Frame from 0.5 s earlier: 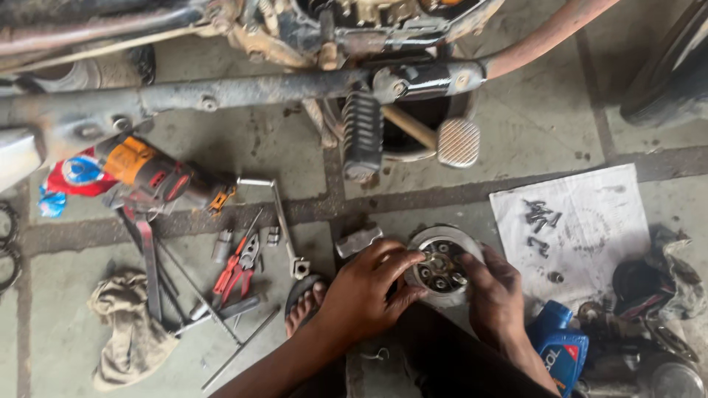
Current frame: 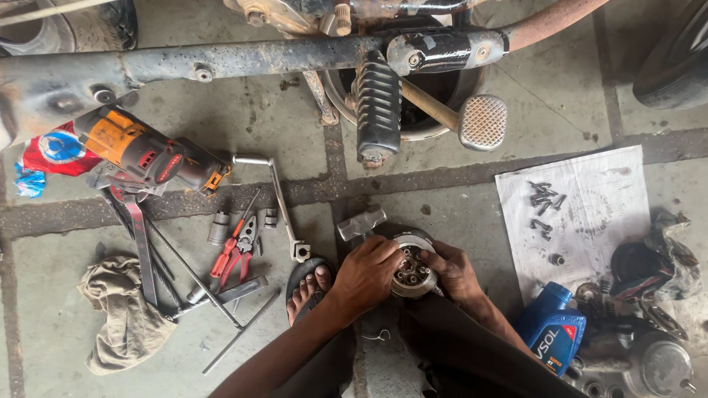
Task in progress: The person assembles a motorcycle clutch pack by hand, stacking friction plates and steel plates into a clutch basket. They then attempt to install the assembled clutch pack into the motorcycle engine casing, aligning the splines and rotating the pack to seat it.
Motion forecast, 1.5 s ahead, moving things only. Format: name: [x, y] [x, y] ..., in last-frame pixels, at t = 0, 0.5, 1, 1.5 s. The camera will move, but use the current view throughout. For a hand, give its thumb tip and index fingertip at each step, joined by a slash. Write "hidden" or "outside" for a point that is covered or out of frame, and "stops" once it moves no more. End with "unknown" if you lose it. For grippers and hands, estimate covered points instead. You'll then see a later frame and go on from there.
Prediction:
right hand: [422, 251]/[415, 247] [424, 269]/[429, 257] [435, 280]/[442, 255] [448, 274]/[447, 241]

